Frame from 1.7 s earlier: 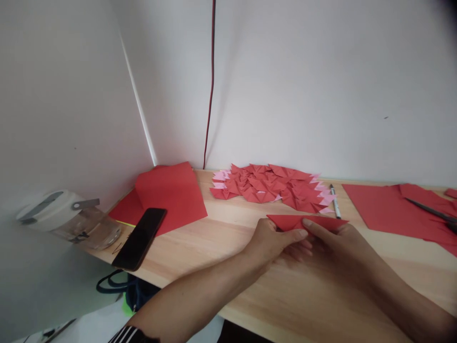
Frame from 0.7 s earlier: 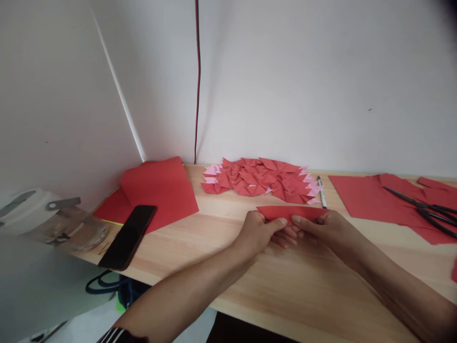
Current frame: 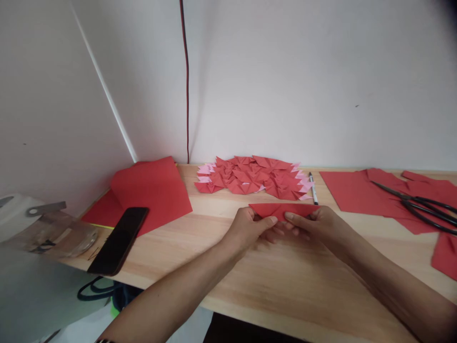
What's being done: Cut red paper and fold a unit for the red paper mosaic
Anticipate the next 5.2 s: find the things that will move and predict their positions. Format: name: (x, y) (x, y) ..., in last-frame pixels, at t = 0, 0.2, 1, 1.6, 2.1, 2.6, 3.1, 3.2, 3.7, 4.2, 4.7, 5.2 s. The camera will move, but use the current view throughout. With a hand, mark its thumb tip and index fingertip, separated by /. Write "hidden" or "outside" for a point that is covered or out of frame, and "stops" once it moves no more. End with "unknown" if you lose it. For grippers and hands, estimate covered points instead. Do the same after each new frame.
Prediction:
folded red paper piece: (281, 210) (283, 210) (283, 200) (278, 208) (276, 219) (273, 219) stops
left hand: (283, 218)/(283, 218) (275, 209)/(262, 189) (271, 209)/(267, 208) (269, 217)/(267, 217) (269, 226)/(266, 228) (266, 221)/(262, 225) (264, 221)/(261, 222) (263, 220)/(261, 221) (265, 230)/(275, 221) (262, 236)/(275, 224) (253, 238)/(267, 224) (254, 237)/(266, 223)
right hand: (283, 212)/(289, 228) (284, 211)/(288, 227) (296, 205)/(298, 180) (287, 216)/(288, 221) (285, 222)/(289, 227) (283, 218)/(290, 225) (283, 217)/(290, 225) (283, 217)/(290, 225) (284, 216)/(289, 224) (284, 217)/(289, 223) (297, 221)/(290, 221) (273, 245)/(271, 230)

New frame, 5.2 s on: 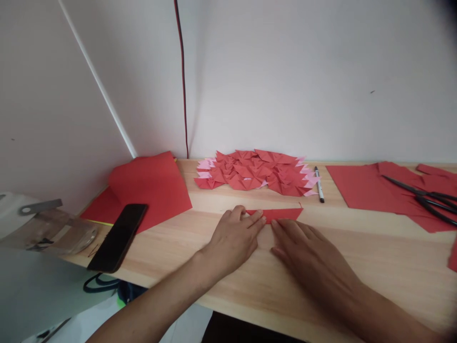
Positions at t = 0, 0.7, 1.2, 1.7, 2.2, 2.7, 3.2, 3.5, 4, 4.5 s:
left hand: (255, 235)/(268, 220) (254, 236)/(266, 223) (257, 236)/(266, 222) (257, 238)/(268, 222) (255, 236)/(267, 224) (257, 238)/(268, 224) (252, 237)/(268, 225) (245, 237)/(257, 225) (282, 249)/(276, 218) (276, 246)/(276, 218)
right hand: (275, 243)/(273, 228) (281, 244)/(281, 229) (265, 249)/(264, 221) (269, 249)/(267, 221) (288, 254)/(283, 222) (266, 244)/(265, 217) (276, 241)/(275, 213) (279, 241)/(279, 212) (286, 242)/(285, 214) (273, 245)/(272, 216)

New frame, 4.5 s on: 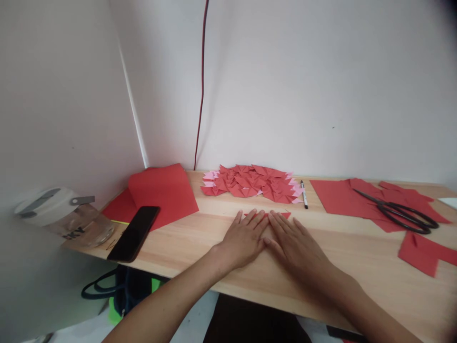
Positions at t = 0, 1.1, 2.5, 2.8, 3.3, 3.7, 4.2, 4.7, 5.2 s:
folded red paper piece: (267, 217) (279, 219) (281, 219) (282, 218) (276, 219) (277, 218) (278, 219) (277, 210) (275, 213)
left hand: (269, 240)/(269, 218) (280, 244)/(276, 222) (286, 245)/(279, 219) (286, 245)/(279, 220) (276, 246)/(271, 221) (275, 226)/(267, 218) (278, 224)/(272, 217) (275, 215)/(275, 219) (273, 224)/(272, 229)
right hand: (267, 240)/(267, 218) (290, 235)/(289, 215) (290, 240)/(288, 218) (296, 239)/(297, 220) (281, 241)/(280, 219) (284, 223)/(285, 219) (282, 222)/(285, 219) (286, 217)/(283, 221) (284, 222)/(282, 226)

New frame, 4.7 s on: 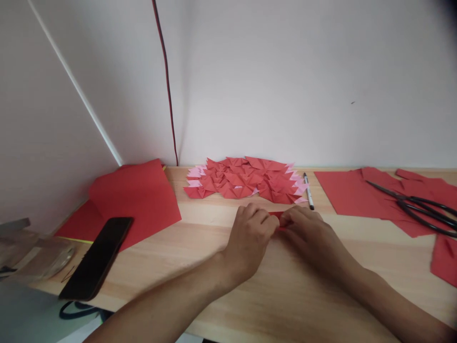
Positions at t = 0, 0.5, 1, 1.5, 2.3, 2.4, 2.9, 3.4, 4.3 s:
left hand: (275, 226)/(275, 231) (273, 236)/(271, 241) (269, 248)/(270, 248) (264, 250)/(270, 251) (257, 264)/(270, 255) (258, 264)/(271, 254) (258, 261)/(271, 251) (259, 258)/(273, 250) (261, 258)/(276, 253)
right hand: (288, 227)/(286, 231) (286, 233)/(283, 238) (283, 230)/(286, 238) (283, 231)/(289, 237) (282, 231)/(289, 237) (281, 231)/(289, 238) (286, 230)/(288, 237) (292, 233)/(289, 238) (286, 234)/(291, 240)

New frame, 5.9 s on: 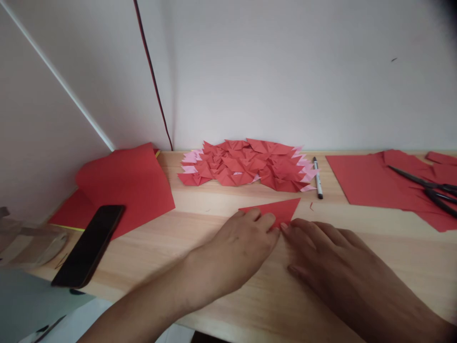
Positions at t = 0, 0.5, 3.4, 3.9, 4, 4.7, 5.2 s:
folded red paper piece: (274, 212) (275, 212) (271, 228) stops
right hand: (297, 256)/(286, 232) (298, 254)/(286, 232) (277, 220)/(283, 230) (277, 219)/(284, 228) (277, 219)/(284, 228) (276, 220)/(286, 228) (281, 221)/(283, 227)

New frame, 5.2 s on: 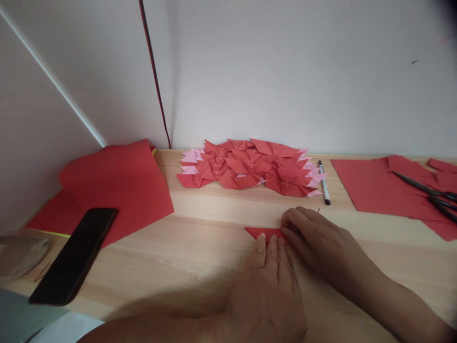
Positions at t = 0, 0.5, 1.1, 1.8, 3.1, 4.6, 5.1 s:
folded red paper piece: (278, 234) (273, 235) (281, 237) (283, 240) (270, 243) (287, 242) (277, 242)
left hand: (293, 288)/(289, 254) (295, 285)/(290, 258) (284, 291)/(288, 255) (316, 322)/(285, 240) (277, 307)/(268, 249) (296, 310)/(279, 246) (285, 297)/(280, 243)
right hand: (288, 228)/(290, 235) (294, 275)/(275, 235) (293, 286)/(282, 246) (289, 284)/(280, 245) (279, 282)/(273, 240) (308, 286)/(300, 241) (271, 275)/(269, 233)

